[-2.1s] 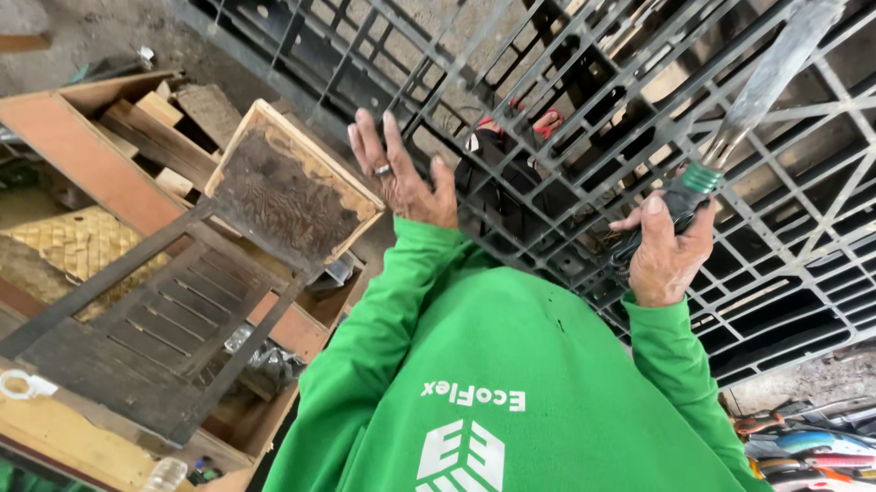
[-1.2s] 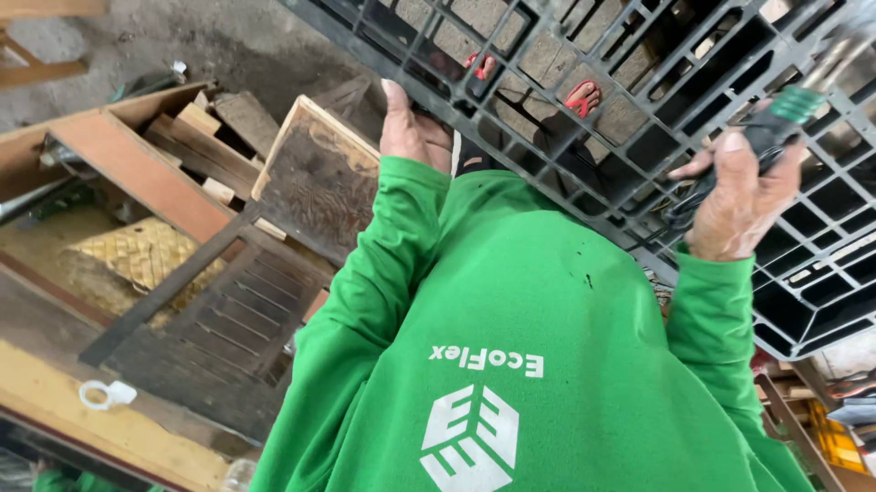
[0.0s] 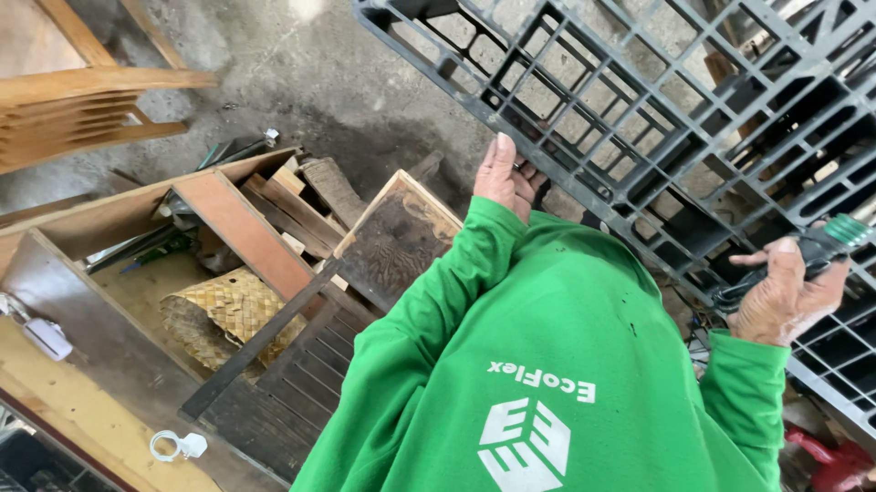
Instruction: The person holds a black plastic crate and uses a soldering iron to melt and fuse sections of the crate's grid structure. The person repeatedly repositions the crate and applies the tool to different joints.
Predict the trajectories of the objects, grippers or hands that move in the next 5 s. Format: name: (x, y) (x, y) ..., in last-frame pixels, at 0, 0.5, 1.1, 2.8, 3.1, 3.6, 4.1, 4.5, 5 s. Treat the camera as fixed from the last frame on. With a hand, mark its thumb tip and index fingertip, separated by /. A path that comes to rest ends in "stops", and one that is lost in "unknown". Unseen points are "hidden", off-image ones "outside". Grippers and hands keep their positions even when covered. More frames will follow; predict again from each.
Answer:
black plastic grid crate: (684, 123) (687, 120) (708, 120) outside outside outside outside outside outside
soldering iron with green and black handle: (838, 235) (797, 207) (798, 223) outside outside outside outside outside outside
left hand: (501, 138)/(517, 131) (505, 138)/(521, 134) (594, 221)/(585, 235) outside outside (868, 323)/(844, 267) (720, 312)/(711, 276) (685, 310)/(691, 269) outside
right hand: (785, 250)/(805, 231) (737, 243)/(756, 225) (733, 256)/(745, 248) outside outside outside outside outside outside

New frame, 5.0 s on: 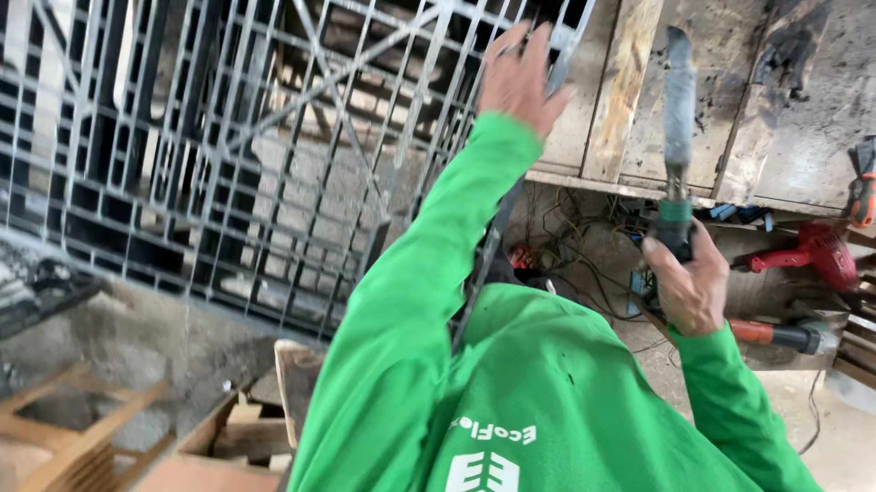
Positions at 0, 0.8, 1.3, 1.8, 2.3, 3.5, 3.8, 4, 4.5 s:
black plastic grid crate: (233, 144) (271, 105) (293, 84) (413, 164) (387, 206) (346, 178) stops
soldering iron with green and black handle: (676, 189) (692, 164) (739, 147) (661, 163) (608, 171) (435, 229) (417, 209) (409, 208) (407, 204)
left hand: (566, 95)/(537, 29) (549, 37)/(524, 17) (553, 17)/outside (468, 323)/(457, 290) (435, 349)/(436, 310) (320, 108)/(321, 109) (314, 110)/(311, 105) (309, 110)/(309, 105) (314, 109)/(316, 113)
right hand: (650, 241)/(659, 224) (671, 218)/(674, 210) (706, 196)/(711, 187) (647, 218)/(649, 206) (602, 222)/(606, 206) (457, 280)/(461, 238) (436, 256)/(440, 219) (426, 252)/(430, 220) (428, 241)/(428, 216)

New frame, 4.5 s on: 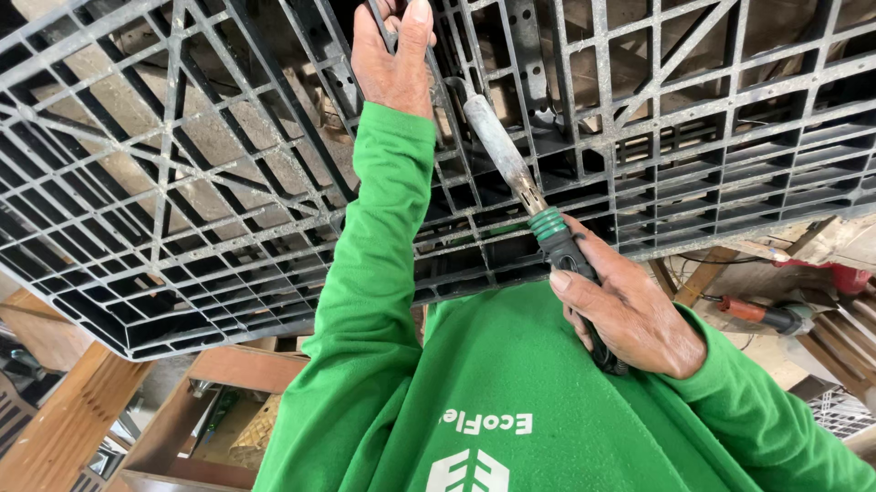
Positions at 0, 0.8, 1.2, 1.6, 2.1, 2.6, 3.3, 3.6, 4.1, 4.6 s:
black plastic grid crate: (445, 130) (445, 125) (449, 114) (448, 117) (450, 119) (441, 122) (444, 124) (436, 118) (427, 117) (425, 112)
soldering iron with green and black handle: (534, 202) (555, 205) (556, 198) (564, 205) (576, 188) (567, 178) (557, 183) (554, 182) (545, 180) (547, 173)
left hand: (421, 6)/(416, 3) (426, 16)/(419, 8) (427, 10)/outside (429, 7)/outside (429, 20)/(425, 13) (426, 17)/(421, 2) (430, 21)/outside (419, 10)/outside (409, 10)/outside (407, 8)/outside
right hand: (560, 280)/(553, 218) (585, 285)/(569, 218) (591, 279)/(576, 219) (599, 283)/(583, 222) (622, 262)/(604, 204) (607, 254)/(590, 197) (596, 260)/(583, 201) (591, 254)/(574, 193) (583, 253)/(569, 194) (584, 243)/(571, 186)

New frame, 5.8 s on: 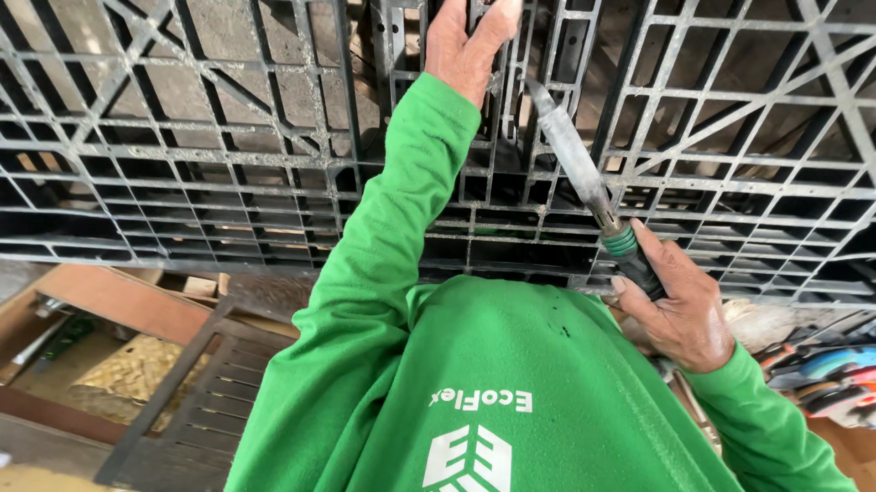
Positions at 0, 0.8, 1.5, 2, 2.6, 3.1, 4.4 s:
black plastic grid crate: (486, 123) (484, 127) (486, 128) (487, 124) (490, 119) (487, 109) (492, 91)
soldering iron with green and black handle: (608, 221) (619, 189) (630, 174) (631, 179) (614, 208) (612, 198) (674, 51)
left hand: (510, 7)/outside (516, 8)/(520, 34) (513, 7)/(519, 29) (510, 6)/(518, 28) outside/(518, 28) outside/(516, 21) outside
right hand: (616, 281)/(633, 220) (645, 243)/(651, 195) (661, 229)/(660, 172) (665, 245)/(672, 183) (647, 262)/(621, 256) (643, 254)/(623, 259) (775, 91)/(729, 38)

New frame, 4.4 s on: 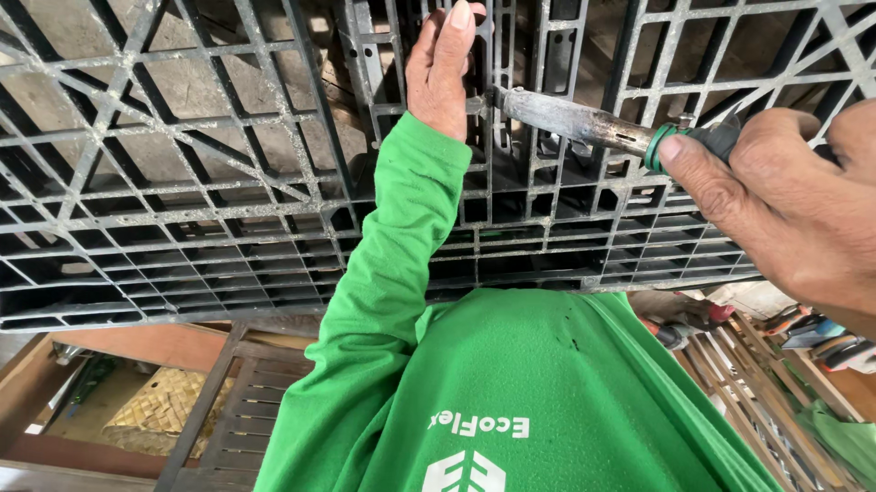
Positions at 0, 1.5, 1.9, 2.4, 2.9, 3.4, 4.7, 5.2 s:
soldering iron with green and black handle: (632, 139) (620, 121) (613, 122) (602, 125) (613, 105) (610, 106) (588, 222) (590, 222)
left hand: (454, 26)/(477, 22) (464, 23)/(486, 14) (462, 25)/(483, 11) (461, 29)/(481, 11) (461, 19)/outside (451, 27)/(469, 1) (443, 31)/(483, 50) (449, 32)/(488, 48)
right hand: (728, 183)/(681, 138) (722, 165)/(674, 121) (717, 161)/(673, 118) (700, 166)/(652, 123) (686, 152)/(658, 103) (702, 153)/(658, 108) (635, 275)/(603, 237) (630, 280)/(610, 236)

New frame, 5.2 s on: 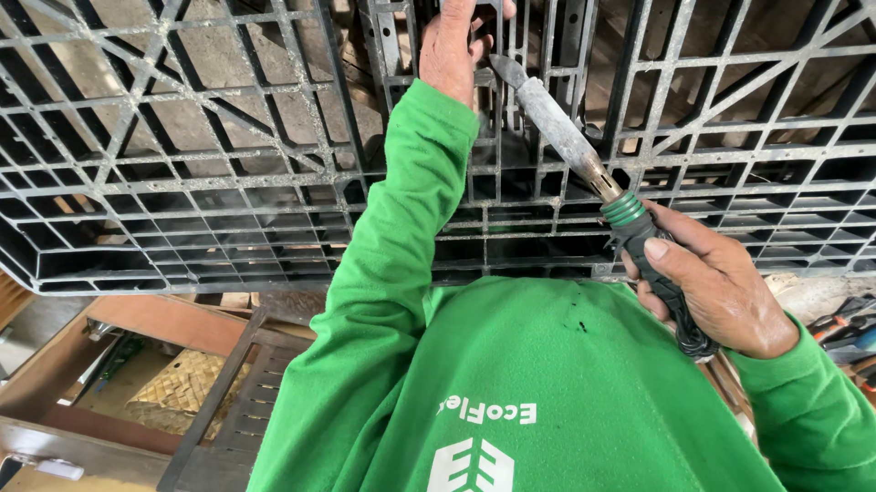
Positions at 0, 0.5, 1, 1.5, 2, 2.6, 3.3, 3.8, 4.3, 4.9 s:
black plastic grid crate: (482, 120) (488, 113) (492, 104) (491, 99) (485, 97) (490, 94) (479, 97) (441, 115) (381, 198) (368, 190)
soldering iron with green and black handle: (608, 189) (612, 193) (609, 190) (647, 156) (678, 21) (758, 20) (630, 17) outside (566, 239) (603, 338)
left hand: outside/(493, 15) outside/(495, 6) outside outside outside outside outside (469, 2)/outside (343, 231)/(337, 217) (433, 223)/(428, 194)
right hand: (653, 246)/(631, 203) (654, 243)/(636, 202) (655, 241)/(633, 201) (700, 245)/(687, 164) (781, 131)/(749, 88) (759, 127)/(728, 99) (676, 33)/(750, 76) (693, 165)/(713, 151) (561, 318)/(556, 273) (545, 383)/(570, 343)

